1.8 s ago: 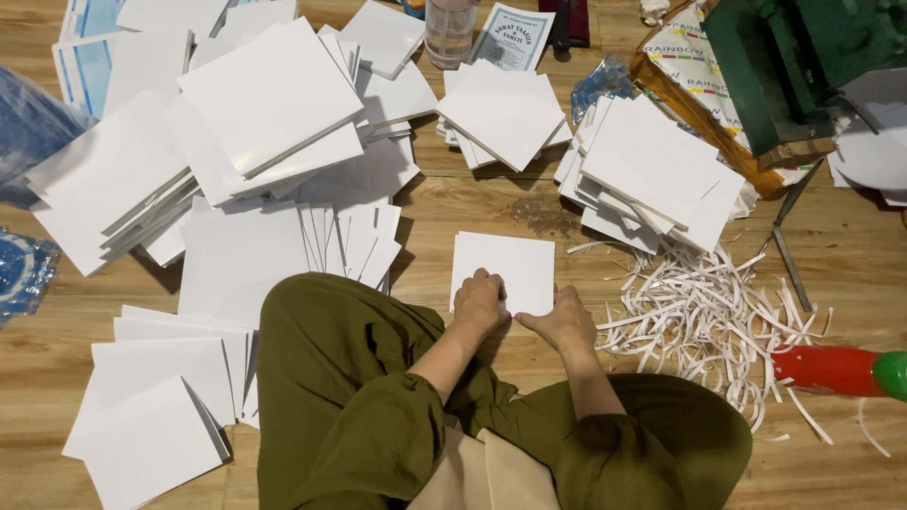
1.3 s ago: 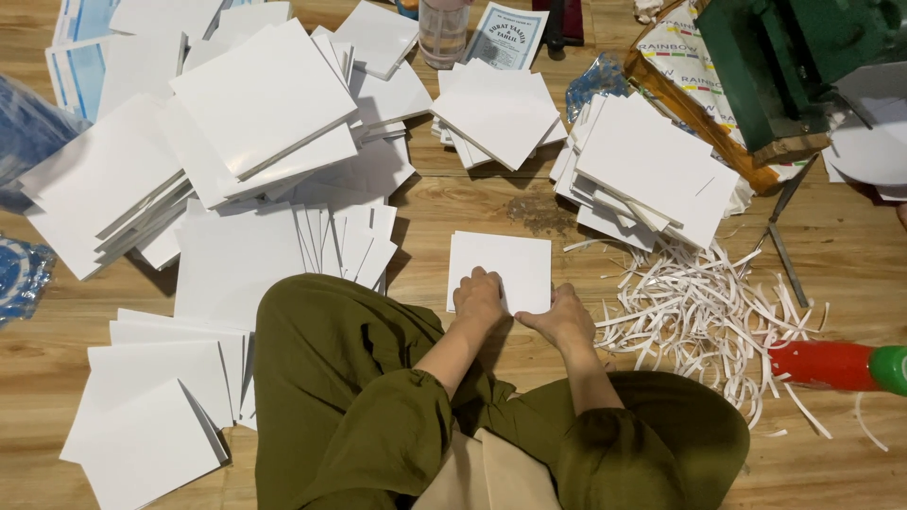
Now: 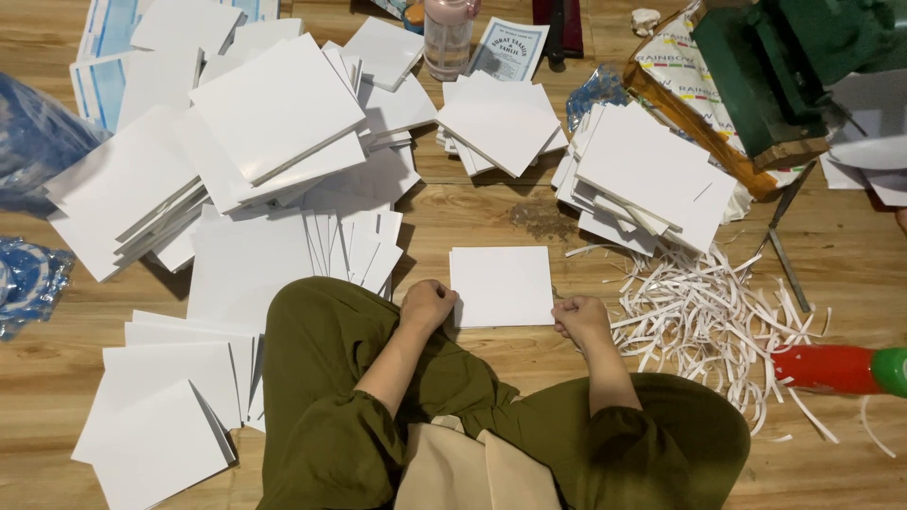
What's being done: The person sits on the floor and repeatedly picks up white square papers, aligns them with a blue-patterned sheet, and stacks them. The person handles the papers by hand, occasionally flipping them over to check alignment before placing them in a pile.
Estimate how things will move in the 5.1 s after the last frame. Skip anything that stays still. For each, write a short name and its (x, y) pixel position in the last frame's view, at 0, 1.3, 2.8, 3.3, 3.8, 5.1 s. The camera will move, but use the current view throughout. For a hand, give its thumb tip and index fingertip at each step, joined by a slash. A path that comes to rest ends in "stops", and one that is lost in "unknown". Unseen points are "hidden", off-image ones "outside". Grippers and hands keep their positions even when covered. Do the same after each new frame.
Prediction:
white-covered booklet: (500, 286) (348, 103) (247, 112) stops
booklet with blue-patterned page: (499, 123) (499, 123) (496, 104) (525, 259) (508, 282) (500, 298)
folded white paper cover: hidden hidden hidden hidden (357, 257) (514, 252)
left hand: (449, 295)/(447, 299) (309, 163)/(283, 145) (488, 137)/(501, 117) (470, 284)/(470, 282) (377, 243)/(363, 213) (469, 265)/(467, 256)
right hand: (557, 316)/(556, 312) (555, 292)/(551, 293) (515, 292)/(517, 289) (555, 274)/(562, 260) (535, 302)/(543, 288) (548, 280)/(553, 261)

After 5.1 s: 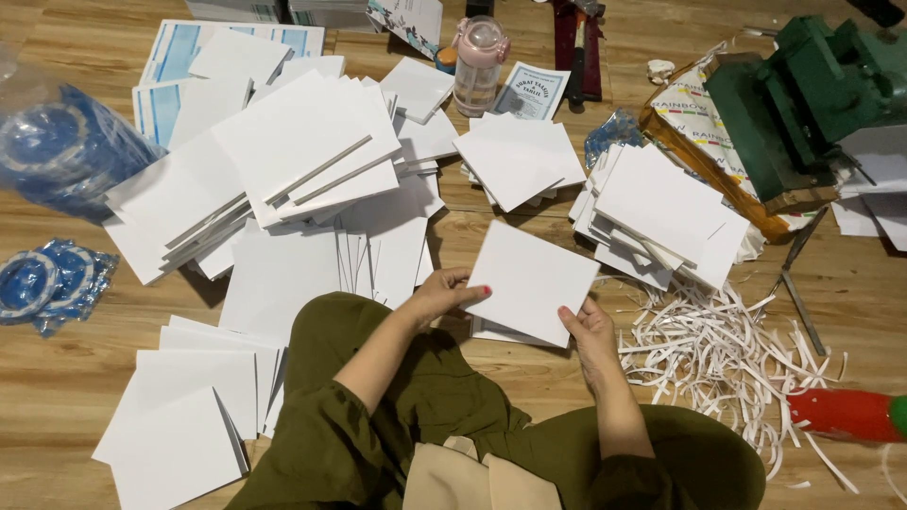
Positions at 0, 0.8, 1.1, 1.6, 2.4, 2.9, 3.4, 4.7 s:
folded white paper cover: (531, 282) (478, 254) (489, 272) (486, 271) (494, 274) (498, 276) (495, 276) (520, 295)
left hand: (489, 292)/(486, 283) (450, 281)/(449, 279) (462, 298)/(459, 301) (458, 298)/(452, 300) (472, 302)/(465, 301) (468, 302)/(462, 302) (469, 302)/(463, 305) (475, 317)/(470, 313)
right hand: (564, 311)/(569, 293) (476, 342)/(480, 336) (475, 337)/(480, 338) (480, 342)/(482, 335) (479, 344)/(483, 339) (481, 341)/(483, 338) (479, 348)/(482, 342) (571, 323)/(574, 320)

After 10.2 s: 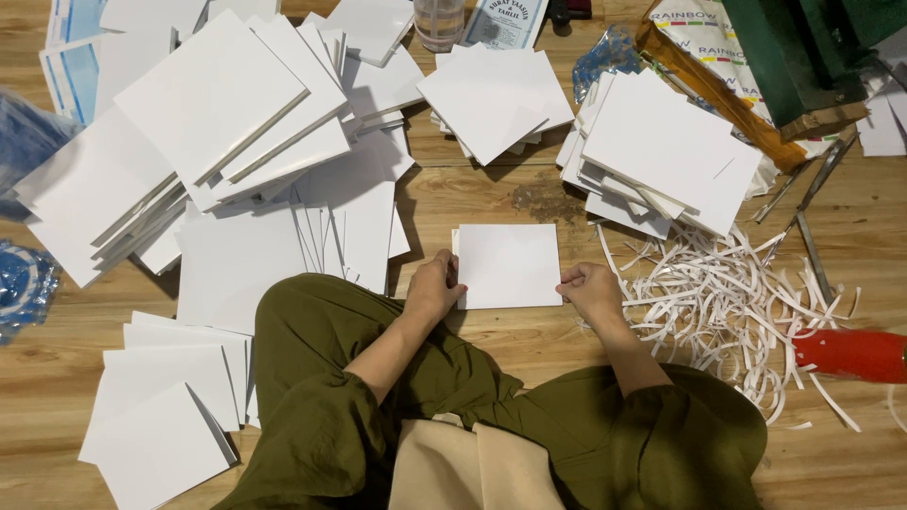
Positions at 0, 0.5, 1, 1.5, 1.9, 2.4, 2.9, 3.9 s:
left hand: (460, 291)/(454, 275) (459, 290)/(454, 274) (460, 290)/(453, 274) (461, 289)/(455, 273) (462, 284)/(456, 270) (460, 285)/(450, 259) (512, 301)/(504, 291) (496, 304)/(493, 293)
right hand: (561, 294)/(561, 283) (561, 294)/(562, 285) (561, 294)/(562, 284) (562, 295)/(563, 283) (561, 300)/(565, 296) (555, 303)/(565, 294) (535, 300)/(537, 296) (537, 305)/(542, 300)

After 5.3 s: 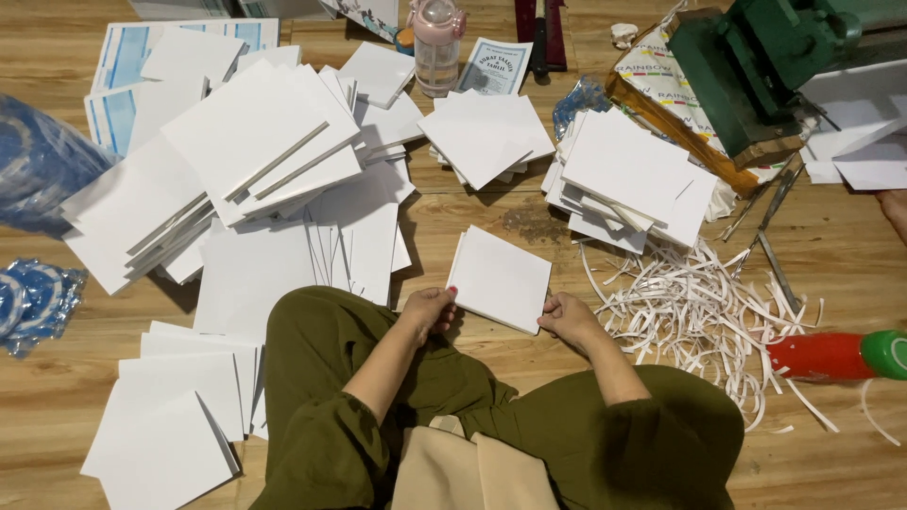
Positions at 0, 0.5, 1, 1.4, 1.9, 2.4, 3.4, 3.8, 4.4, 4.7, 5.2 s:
folded white paper cover: (502, 279) (324, 104) (255, 125) stops
booklet with blue-patterned page: (476, 140) (476, 140) (476, 140) (476, 140) (472, 144) (474, 162) (494, 281) stops
left hand: (453, 290)/(453, 299) (242, 154)/(253, 153) (204, 160)/(136, 155) (473, 179)/(454, 136) (474, 184)/(482, 157) (435, 183)/(425, 168) (481, 309)/(492, 282) (477, 306)/(492, 283) (475, 301)/(491, 283) stops
right hand: (540, 323)/(546, 311) (538, 310)/(539, 308) (539, 312)/(542, 309) (537, 311)/(538, 303) (537, 306)/(537, 299) (543, 269)/(544, 265) (547, 313)/(551, 312) (554, 318)/(559, 316) (550, 314)/(553, 307) (558, 313)/(566, 310) (551, 311)/(554, 308)

